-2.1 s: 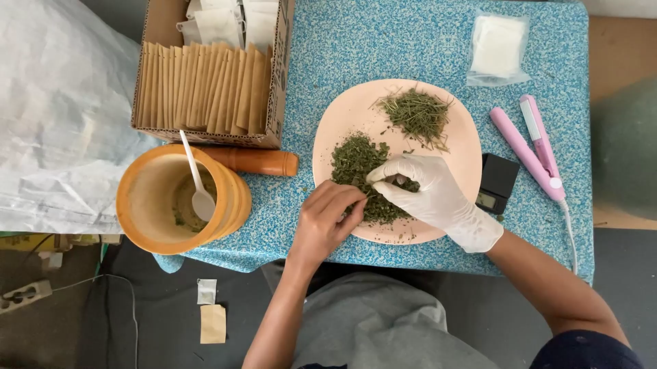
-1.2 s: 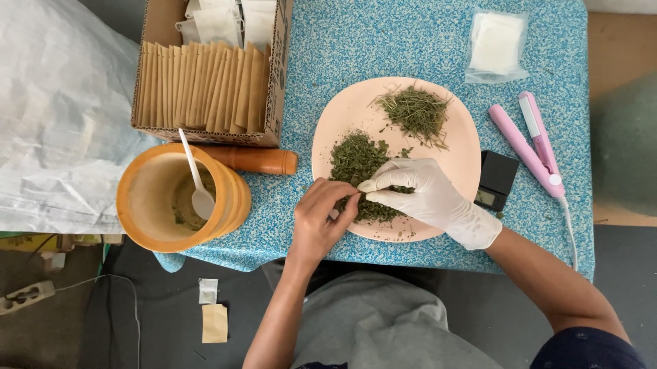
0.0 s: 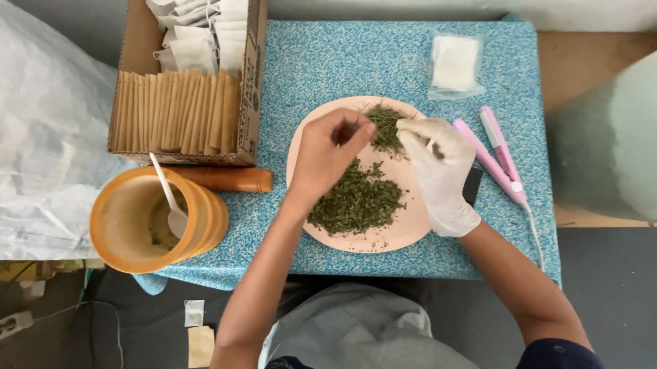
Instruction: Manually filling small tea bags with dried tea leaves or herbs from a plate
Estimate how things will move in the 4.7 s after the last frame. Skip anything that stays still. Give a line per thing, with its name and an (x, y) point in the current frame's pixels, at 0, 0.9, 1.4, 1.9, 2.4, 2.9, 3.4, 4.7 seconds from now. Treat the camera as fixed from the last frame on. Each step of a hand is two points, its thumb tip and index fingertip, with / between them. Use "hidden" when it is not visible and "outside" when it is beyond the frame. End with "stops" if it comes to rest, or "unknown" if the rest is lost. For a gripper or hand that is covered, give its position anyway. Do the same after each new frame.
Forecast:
small bunch of dried herb stems: (374, 125) (375, 102) hidden hidden hidden hidden hidden hidden
small bunch of dried herb stems: hidden hidden hidden hidden hidden (335, 199) (333, 201) (293, 198)
left hand: (371, 130)/(371, 132) (373, 106)/(371, 108) (374, 94)/(366, 116) (391, 212)/(399, 212) (418, 269)/(425, 267) (327, 204)/(328, 201) (328, 202)/(331, 200) (288, 203)/(283, 189)
right hand: (400, 132)/(400, 129) (418, 115)/(422, 115) (403, 123)/(413, 121) (337, 197)/(344, 189) (342, 192)/(347, 189) (340, 198)/(340, 193) (338, 197)/(336, 195) (312, 200)/(319, 187)

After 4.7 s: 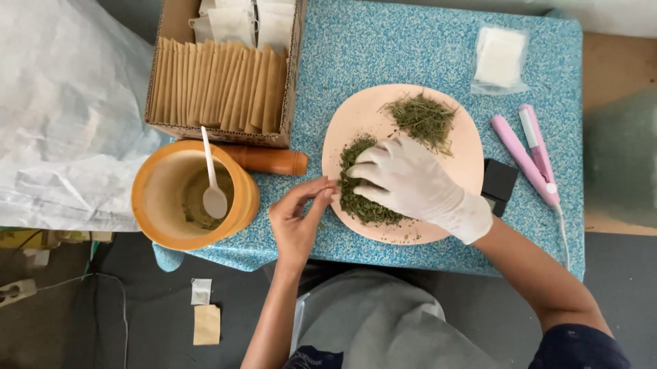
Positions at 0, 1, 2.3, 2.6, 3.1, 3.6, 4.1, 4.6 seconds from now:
left hand: (331, 190)/(329, 176) (343, 185)/(345, 184) (331, 182)/(334, 181) (339, 186)/(340, 182) (346, 189)/(344, 184) (347, 191)/(344, 187) (345, 190)/(345, 188) (339, 188)/(341, 187)
right hand: (351, 188)/(357, 176) (349, 182)/(355, 181) (364, 175)/(375, 166) (370, 174)/(380, 169) (375, 164)/(377, 158) (357, 193)/(360, 190) (352, 191)/(353, 189) (362, 170)/(364, 162)

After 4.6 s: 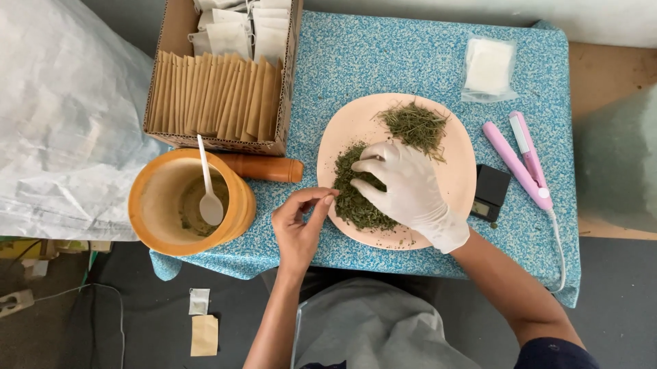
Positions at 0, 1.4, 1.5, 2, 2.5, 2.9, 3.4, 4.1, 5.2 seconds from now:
small bunch of dried herb stems: (338, 193) (336, 196) (335, 196) (332, 195) (315, 192) (317, 191) (334, 191) (334, 195) (380, 148)
left hand: (332, 195)/(333, 194) (333, 199)/(323, 179) (330, 200)/(319, 181) (329, 200)/(320, 183) (310, 198)/(303, 188) (315, 194)/(308, 184) (330, 194)/(324, 181) (331, 198)/(322, 182) (376, 152)/(367, 124)
right hand: (354, 177)/(357, 169) (339, 197)/(343, 194) (340, 194)/(342, 191) (380, 154)/(380, 151) (342, 200)/(350, 193) (345, 195)/(350, 192) (348, 187)/(349, 187) (348, 192)/(351, 190) (395, 142)/(396, 148)

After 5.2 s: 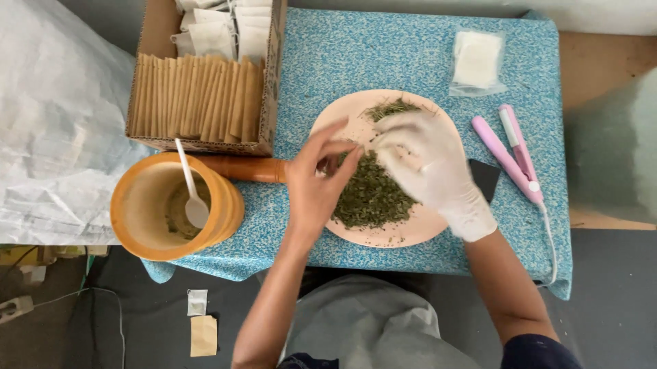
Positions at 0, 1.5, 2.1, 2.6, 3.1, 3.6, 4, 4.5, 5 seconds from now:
left hand: (360, 151)/(349, 123) (393, 105)/(408, 93) (371, 122)/(388, 110) (330, 185)/(340, 187) (333, 182)/(339, 179) (343, 182)/(349, 183) (342, 180)/(347, 180) (324, 173)/(329, 176) (323, 168)/(328, 170)
right hand: (379, 140)/(380, 146) (507, 80)/(497, 91) (407, 126)/(407, 120) (384, 184)/(394, 167) (381, 174)/(386, 166) (352, 182)/(354, 178) (354, 181)/(355, 176) (358, 163)/(360, 161) (350, 178)/(357, 173)

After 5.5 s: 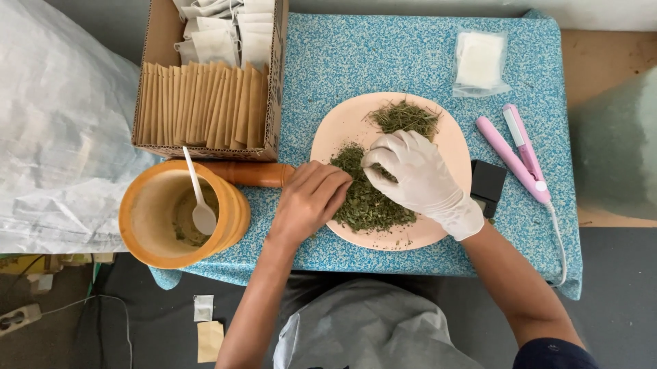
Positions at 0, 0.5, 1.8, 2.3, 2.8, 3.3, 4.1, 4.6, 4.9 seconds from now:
left hand: (348, 179)/(352, 180) (343, 173)/(347, 173) (338, 174)/(343, 173) (327, 168)/(330, 168) (329, 169)/(332, 169) (348, 179)/(350, 181) (336, 169)/(338, 172) (345, 176)/(346, 175) (342, 176)/(345, 168)
right hand: (365, 165)/(369, 163) (363, 168)/(364, 166) (367, 166)/(372, 163) (346, 191)/(354, 186) (347, 190)/(354, 188) (361, 170)/(365, 169) (375, 170)/(365, 170) (348, 177)/(356, 171) (379, 136)/(384, 132)

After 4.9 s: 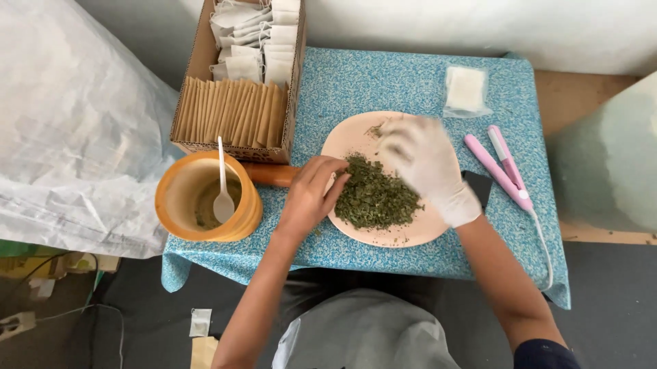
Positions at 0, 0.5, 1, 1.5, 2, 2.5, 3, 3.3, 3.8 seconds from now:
left hand: (347, 174)/(349, 166) (342, 195)/(346, 194) (329, 191)/(335, 191) (330, 190)/(338, 186) (346, 190)/(346, 187) (344, 187)/(345, 191) (346, 189)/(346, 186) (342, 187)/(343, 188) (340, 185)/(344, 180)
right hand: (379, 145)/(384, 143) (407, 116)/(414, 120) (361, 172)/(359, 172) (349, 187)/(354, 182) (354, 186)/(360, 183) (353, 187)/(359, 186) (359, 179)/(361, 181) (357, 180)/(359, 182) (360, 176)/(362, 177)

